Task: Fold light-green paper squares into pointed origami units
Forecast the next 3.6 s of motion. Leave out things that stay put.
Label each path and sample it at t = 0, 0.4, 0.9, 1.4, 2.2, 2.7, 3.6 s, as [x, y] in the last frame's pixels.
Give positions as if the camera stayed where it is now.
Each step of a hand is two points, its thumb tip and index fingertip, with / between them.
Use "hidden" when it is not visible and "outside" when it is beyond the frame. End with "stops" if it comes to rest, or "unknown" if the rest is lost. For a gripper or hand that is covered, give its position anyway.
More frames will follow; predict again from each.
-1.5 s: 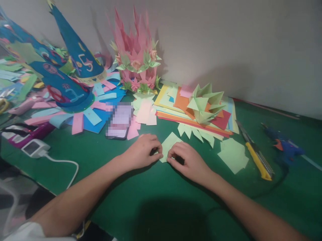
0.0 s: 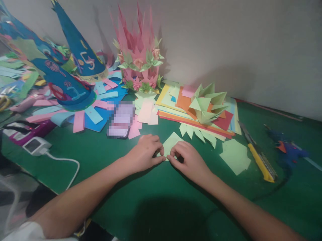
light-green paper square: [172, 147] [171, 147] [172, 147] [173, 147] [175, 158] [179, 164] [180, 165]
left hand: [165, 159]/[161, 156] [165, 158]/[162, 156] [165, 158]/[163, 156] [165, 157]/[166, 158] [166, 157]/[169, 157] [161, 158]/[169, 162] [161, 158]/[168, 163]
right hand: [170, 154]/[175, 160] [168, 156]/[172, 160] [175, 164]/[168, 161] [181, 161]/[178, 165] [176, 155]/[174, 151] [178, 153]/[176, 149] [177, 151]/[178, 155]

